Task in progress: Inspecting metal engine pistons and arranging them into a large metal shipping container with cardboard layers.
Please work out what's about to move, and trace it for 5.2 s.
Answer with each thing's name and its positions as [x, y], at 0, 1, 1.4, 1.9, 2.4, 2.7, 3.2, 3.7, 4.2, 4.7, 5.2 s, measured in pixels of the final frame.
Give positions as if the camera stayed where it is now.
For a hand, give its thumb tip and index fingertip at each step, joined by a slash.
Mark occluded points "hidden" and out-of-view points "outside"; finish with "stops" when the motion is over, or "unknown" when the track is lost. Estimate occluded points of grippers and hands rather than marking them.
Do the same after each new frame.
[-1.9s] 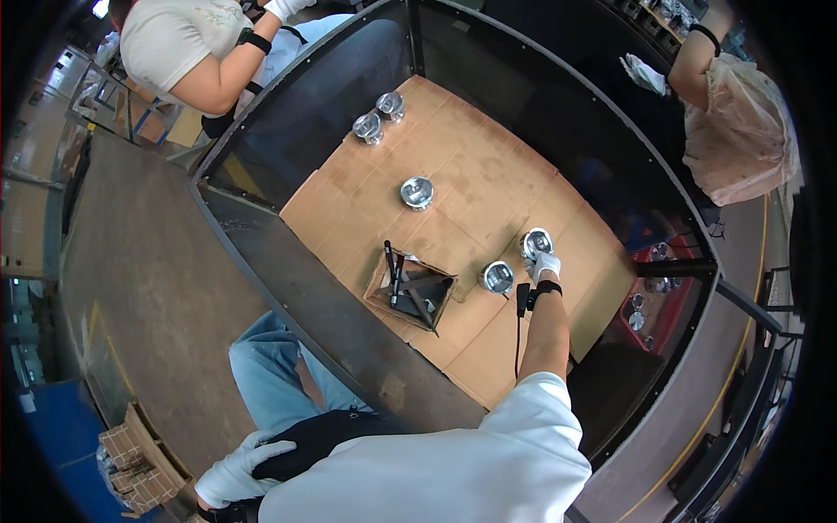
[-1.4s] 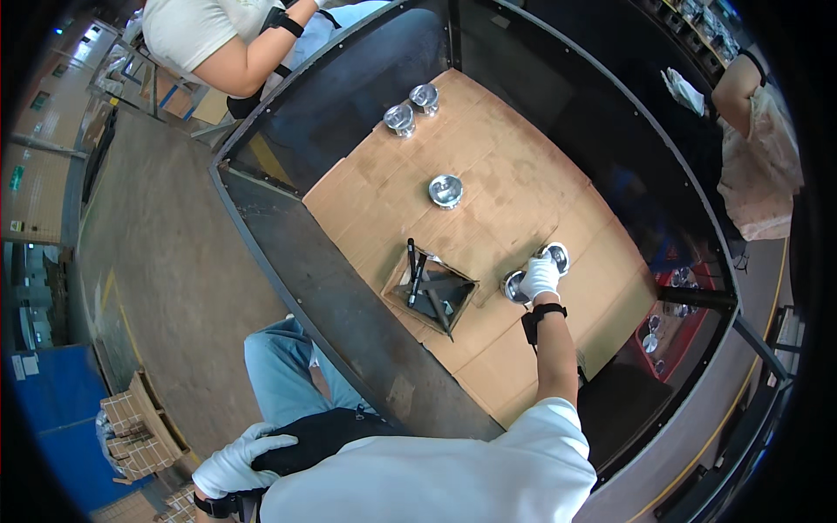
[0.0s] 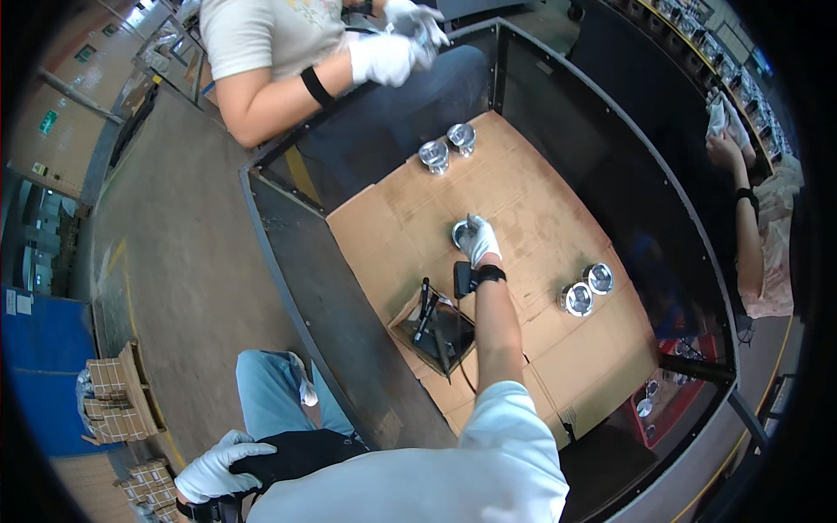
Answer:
silver piston with dark skirt: [464, 235] [531, 249] [516, 273] [517, 283] [221, 393] [131, 381] [102, 394] [108, 394] [117, 388] [121, 416] [146, 418]
left hand: [264, 493]/[272, 456] [263, 483]/[271, 449] [264, 478]/[271, 445] [261, 465]/[269, 437] [198, 375]/[288, 384] [142, 397]/[174, 331] [160, 377]/[99, 385] [109, 409]/[131, 346] [173, 417]/[132, 329] [182, 423]/[111, 374] [133, 363]/[144, 323]
right hand: [468, 220]/[465, 219] [557, 242]/[534, 241] [547, 269]/[528, 253] [548, 258]/[531, 251] [261, 316]/[269, 290] [183, 374]/[159, 313] [156, 417]/[95, 359] [159, 393]/[112, 346] [156, 383]/[102, 343] [160, 389]/[108, 352] [200, 456]/[149, 361]

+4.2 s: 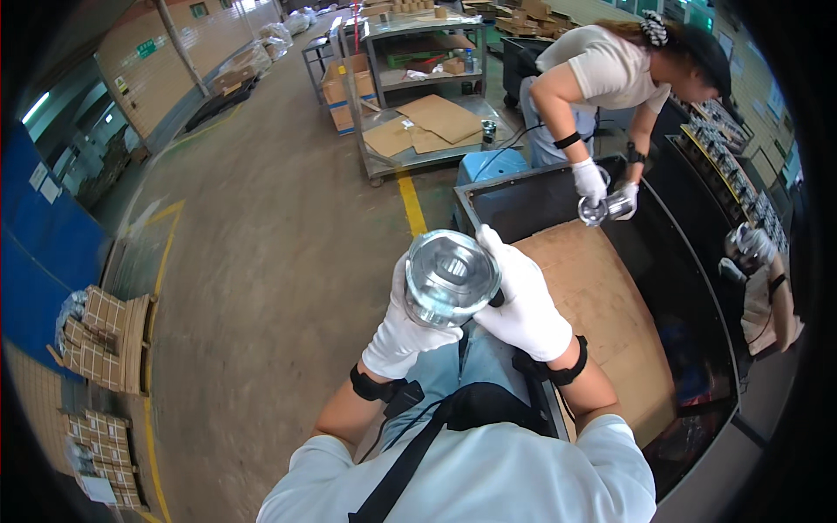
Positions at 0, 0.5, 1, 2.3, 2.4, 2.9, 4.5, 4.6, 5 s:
silver piston with dark skirt: [451, 277] [456, 303] [493, 312] [578, 297] [596, 271] [663, 282] [666, 287] [664, 288] hidden
small cardboard box of tools: [547, 358] [547, 358] [547, 358] [547, 358] [547, 358] [537, 357] outside outside outside
left hand: [459, 335]/[421, 247] [473, 340]/[429, 265] [457, 267]/[464, 245] [566, 326]/[575, 275] [589, 304]/[594, 250] [651, 304]/[659, 276] [654, 303]/[664, 290] [651, 300]/[660, 290] [695, 267]/[697, 247]
right hand: [475, 293]/[479, 228] [470, 302]/[476, 239] [501, 368]/[511, 265] [598, 372]/[588, 372] [585, 392]/[576, 401] [540, 374]/[536, 381] outside outside [675, 417]/[666, 429]

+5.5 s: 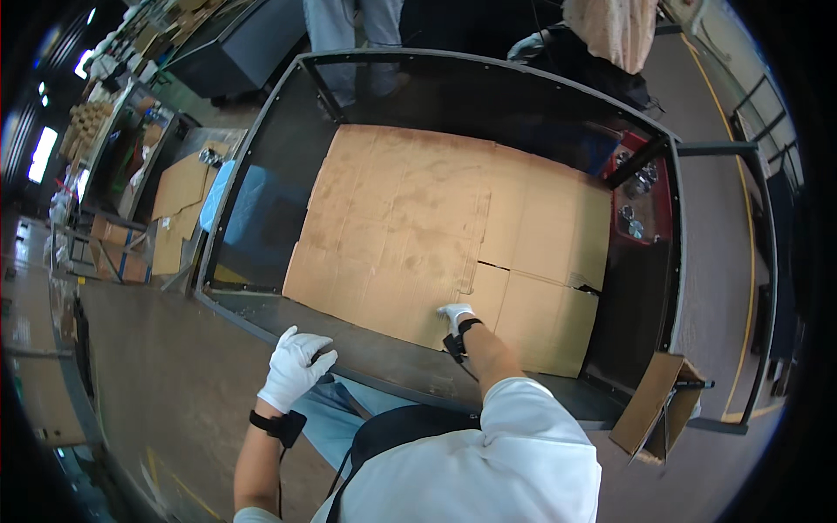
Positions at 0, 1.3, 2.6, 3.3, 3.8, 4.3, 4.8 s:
large stained cardboard sheet with red print: [390, 233] [397, 235] [108, 408] [154, 405] [157, 432] [166, 437] [174, 440]
smaller torn cardboard sheet: [539, 265] [539, 265] [534, 263] [528, 241] [450, 243] [455, 240] [463, 244]
left hand: [344, 353]/[340, 336] [304, 300]/[272, 271] unknown
right hand: [448, 326]/[454, 315] [406, 305]/[389, 273] [572, 339]/[591, 344] [580, 309]/[570, 315] [539, 285]/[528, 300] [550, 267]/[547, 268] [505, 309]/[513, 303]

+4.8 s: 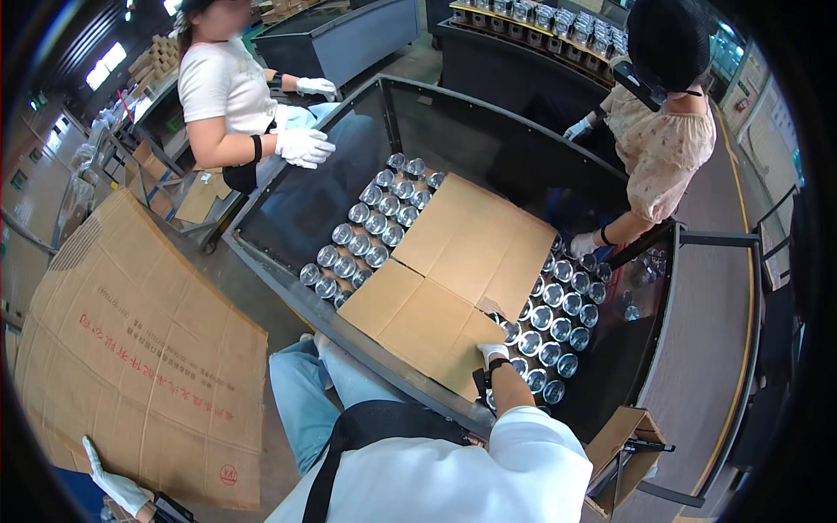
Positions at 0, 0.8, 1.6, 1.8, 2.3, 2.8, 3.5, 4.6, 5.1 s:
large stained cardboard sheet with red print: [141, 363] [135, 355] [205, 409] [221, 445] [219, 412] [212, 377] [173, 314] [191, 197] [171, 134]
smaller torn cardboard sheet: [451, 281] [451, 277] [441, 254] stops
left hand: [90, 451]/[84, 431] [92, 435]/[90, 426] [205, 465]/[189, 460] [230, 487]/[214, 481] [210, 464]/[194, 453] [241, 455]/[231, 423] [208, 402]/[216, 391] [190, 253]/[202, 247] [183, 321]/[196, 320]
right hand: [477, 347]/[486, 343] [475, 367]/[478, 361] [211, 368]/[190, 346] [199, 382]/[191, 363] [199, 313]/[228, 353] [243, 372]/[241, 374] [217, 352]/[221, 343] [192, 184]/[186, 177] [177, 125]/[175, 123]

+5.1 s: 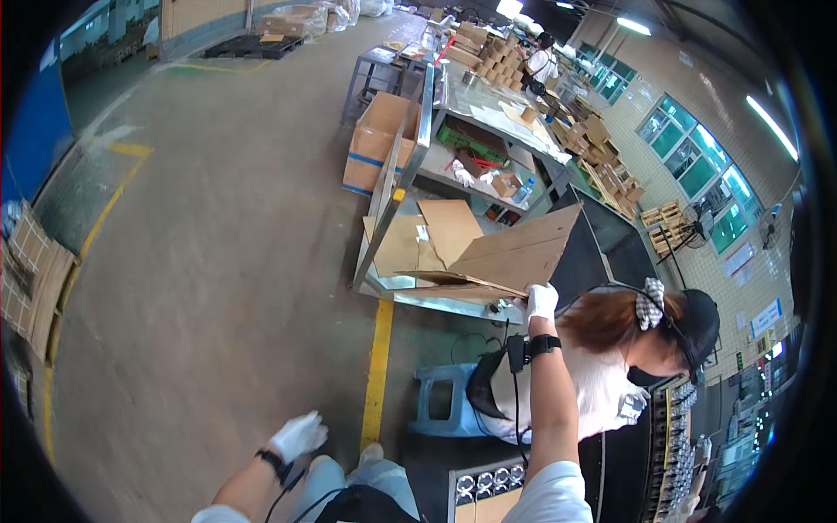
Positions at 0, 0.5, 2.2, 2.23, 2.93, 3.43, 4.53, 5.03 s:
large stained cardboard sheet with red print: [504, 261] [435, 275] stops
left hand: [311, 416]/[321, 423] [252, 453]/[256, 461] [314, 520]/[313, 521] [316, 522]/[314, 522] outside outside outside outside
right hand: [527, 288]/[525, 276] [460, 307]/[461, 308] outside outside outside outside outside outside

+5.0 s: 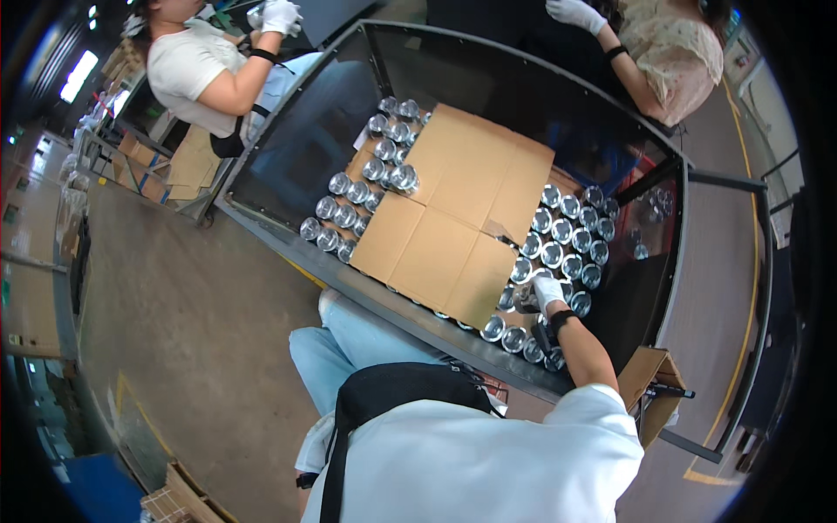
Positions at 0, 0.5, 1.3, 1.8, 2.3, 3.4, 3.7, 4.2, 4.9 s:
silver piston with dark skirt: [530, 297] [298, 271] [210, 356] [234, 342] [215, 408] [210, 397] [210, 394] [196, 383] [189, 394]
left hand: [332, 420]/[336, 406] [270, 366]/[282, 333] [177, 386]/[137, 386] [209, 372]/[253, 360] [180, 398]/[182, 377] [173, 408]/[191, 364] [169, 429]/[169, 384] [196, 429]/[204, 363] [228, 414]/[164, 395]
right hand: [529, 280]/[529, 284] [309, 220]/[288, 231] [189, 309]/[187, 350] [211, 291]/[208, 313] [215, 327]/[229, 329] [236, 408]/[173, 371] [239, 400]/[194, 368] [237, 404]/[179, 342] [218, 392]/[159, 349]

